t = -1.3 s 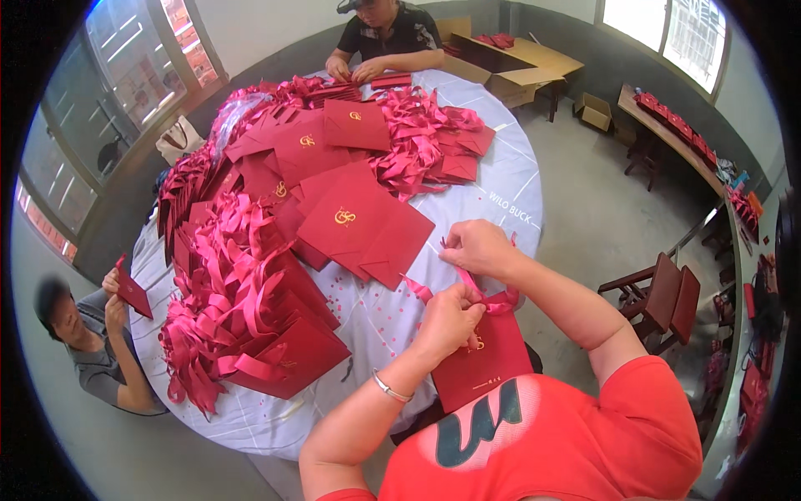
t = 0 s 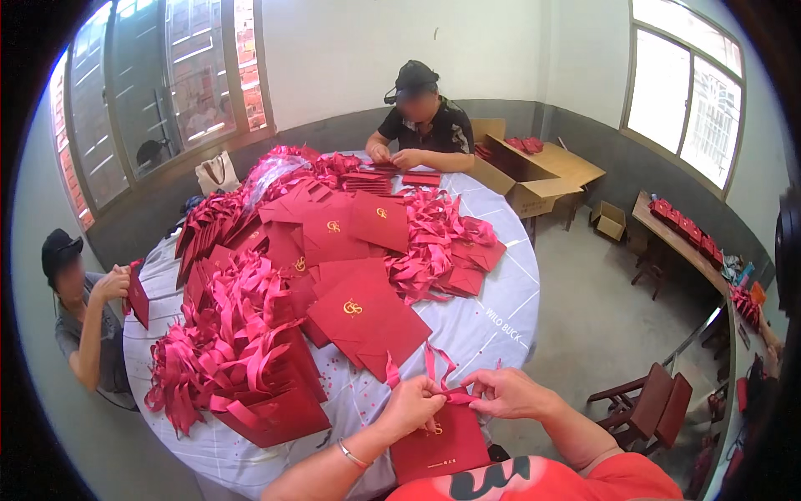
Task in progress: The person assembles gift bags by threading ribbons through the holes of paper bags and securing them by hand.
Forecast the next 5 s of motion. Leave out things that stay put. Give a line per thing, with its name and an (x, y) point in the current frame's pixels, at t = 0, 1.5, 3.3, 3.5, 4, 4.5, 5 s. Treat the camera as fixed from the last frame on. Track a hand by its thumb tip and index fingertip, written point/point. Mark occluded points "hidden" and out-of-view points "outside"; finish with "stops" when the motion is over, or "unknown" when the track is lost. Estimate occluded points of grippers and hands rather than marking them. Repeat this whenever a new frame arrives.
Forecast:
small red paper gift bag with gold logo: (437, 437) (449, 429) (430, 443) (444, 449) (432, 449) (419, 449) (423, 434)
pink satin ribbon: (458, 397) (483, 383) hidden hidden hidden hidden (383, 375)
left hand: (446, 396)/(442, 396) (453, 389)/(452, 396) (432, 392)/(437, 393) (420, 393)/(431, 388) (413, 398)/(412, 391) (395, 407)/(404, 404) (386, 414)/(400, 411)
right hand: (474, 403)/(469, 387) (522, 355)/(525, 352) (425, 397)/(427, 394) (419, 399)/(422, 391) (417, 400)/(423, 398) (429, 414)/(429, 405) (423, 405)/(425, 396)

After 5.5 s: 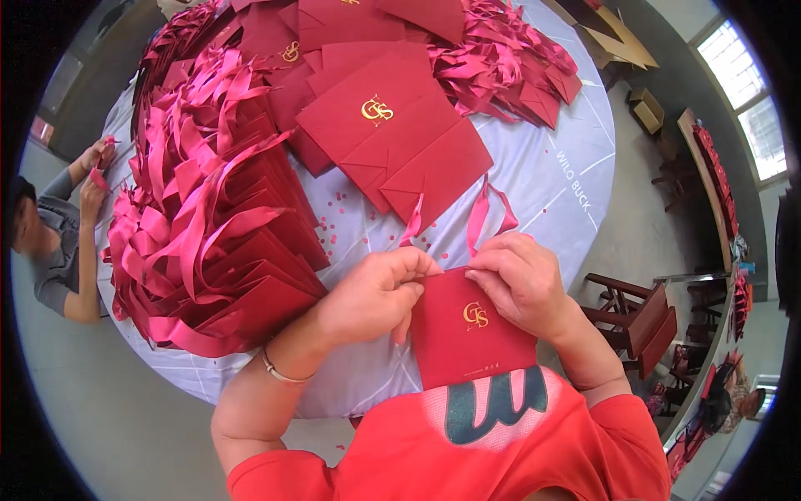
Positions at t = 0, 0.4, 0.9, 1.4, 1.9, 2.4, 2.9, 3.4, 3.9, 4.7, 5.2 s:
small red paper gift bag with gold logo: (473, 326) (472, 328) (475, 331) (475, 325) (477, 327) (475, 333) (473, 339) (463, 340) (492, 307) (469, 343) (476, 330)
pink satin ribbon: (412, 228) (407, 233) (407, 235) (407, 229) (412, 228) (528, 252) (531, 258) (524, 268) (498, 287) (477, 289) (464, 290)
left hand: (418, 291)/(439, 282) (427, 304)/(440, 297) (434, 309)/(444, 299) (437, 303)/(447, 293) (434, 296)/(443, 272) (432, 301)/(439, 295) (440, 306)/(448, 303) (439, 303)/(446, 297) (417, 299)/(417, 293) (419, 301)/(426, 295) (419, 300)/(415, 290)
right hand: (474, 272)/(481, 265) (475, 278)/(487, 267) (469, 282)/(483, 271) (476, 274)/(490, 264) (479, 270)/(491, 263) (473, 302)/(473, 295) (469, 307)/(471, 303) (466, 315)/(469, 314) (422, 326)/(426, 312) (422, 305)/(425, 285) (412, 283)/(419, 278)

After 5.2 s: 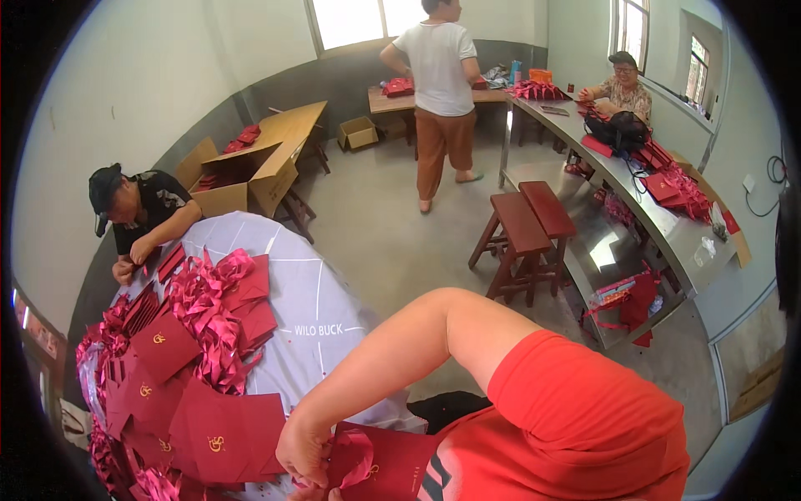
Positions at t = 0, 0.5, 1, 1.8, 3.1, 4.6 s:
small red paper gift bag with gold logo: (382, 463) (386, 469) (378, 466) (379, 461) (382, 477) (211, 486)
pink satin ribbon: (353, 456) (375, 456) (339, 465) (328, 458) (315, 489) (175, 449)
left hand: (332, 491)/(326, 489) (349, 488)/(333, 486) (351, 488)/(334, 482) (328, 482)/(325, 488) (277, 482)/(293, 472) (332, 468)/(301, 461)
right hand: (325, 486)/(327, 480) (342, 482)/(333, 478) (267, 433)/(262, 422) (342, 438)/(344, 418) (361, 451)/(350, 445) (180, 437)/(164, 428)

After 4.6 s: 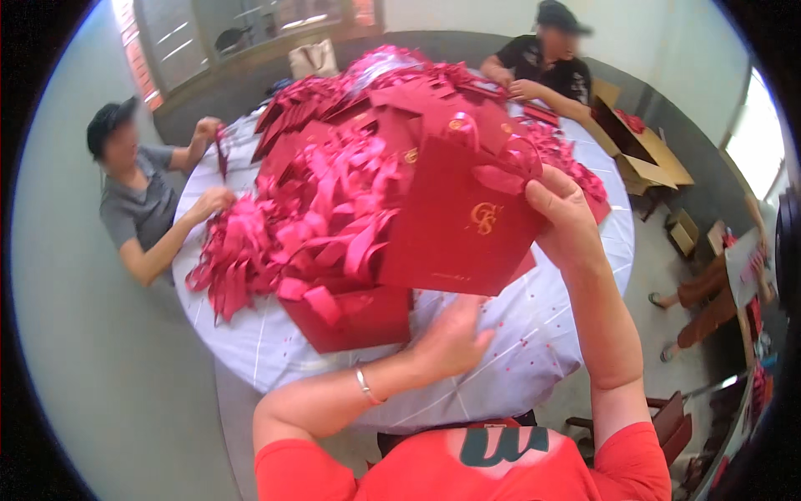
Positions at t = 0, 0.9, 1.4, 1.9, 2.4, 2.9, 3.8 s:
flat red paper bag with gold logo: (467, 217) (467, 217) (467, 217) (473, 223) (472, 227) (491, 212) (571, 182)
flat red paper bag with gold logo: (493, 269) (493, 269) (493, 269) (493, 269) (493, 269) (493, 269) (495, 232)
left hand: (491, 334)/(486, 302) (502, 356)/(511, 338) outside/(590, 488) (558, 478)/(583, 451) (582, 427)/(595, 408) (552, 347)/(550, 330) (489, 270)/(490, 253)
right hand: (527, 183)/(518, 162) (489, 263)/(509, 221) (497, 251)/(516, 205) (494, 255)/(511, 214) (491, 253)/(514, 210) (520, 228)/(533, 202) (593, 201)/(585, 195)

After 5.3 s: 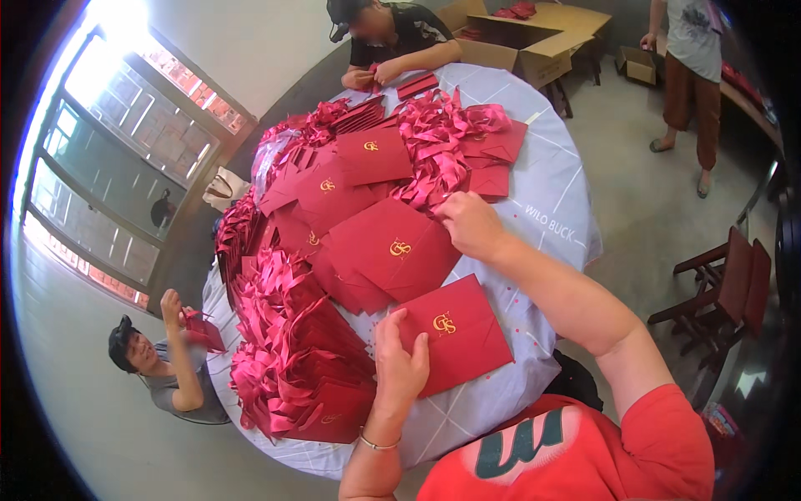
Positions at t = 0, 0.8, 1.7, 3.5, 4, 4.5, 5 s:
flat red paper bag with gold logo: (448, 334) (467, 344) (471, 365) (462, 398) (458, 400) (454, 396) (460, 399)
pink satin ribbon: hidden (453, 167) (467, 306) (515, 271) (507, 262) (495, 273) (501, 271)
left hand: (421, 340)/(401, 315) (448, 338)/(435, 319) (444, 346)/(432, 330) (453, 353)/(454, 355) (443, 363)/(459, 357) (438, 359)/(447, 362) (442, 372)/(456, 367)
right hand: (442, 222)/(437, 212) (480, 149)/(469, 141) (473, 301)/(466, 295) (477, 346)/(488, 333) (495, 332)/(495, 327) (457, 348)/(450, 341) (466, 354)/(461, 347)

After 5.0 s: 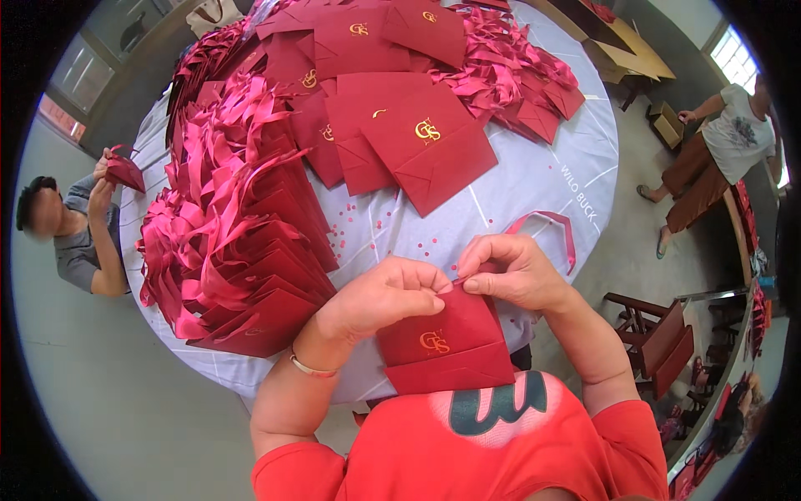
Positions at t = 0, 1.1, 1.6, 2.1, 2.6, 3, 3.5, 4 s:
flat red paper bag with gold logo: (443, 341) (441, 333) (443, 337) (451, 340) (459, 350) (464, 351) (459, 353) (451, 345)
pink satin ribbon: (549, 218) (545, 225) (544, 231) (482, 303) (489, 323) (491, 321) (486, 282) (468, 281)
left hand: (438, 302)/(452, 300) (434, 279)/(444, 286) (438, 282)/(445, 284) (448, 300)/(444, 287) (456, 319)/(452, 306) (455, 317)/(451, 304) (453, 313)/(449, 300) (447, 304)/(438, 289)
right hand: (467, 289)/(466, 279) (469, 293)/(472, 290) (464, 300)/(475, 304) (466, 274)/(461, 268) (461, 307)/(445, 295) (457, 303)/(446, 293) (442, 232)/(438, 220) (446, 221)/(441, 213)

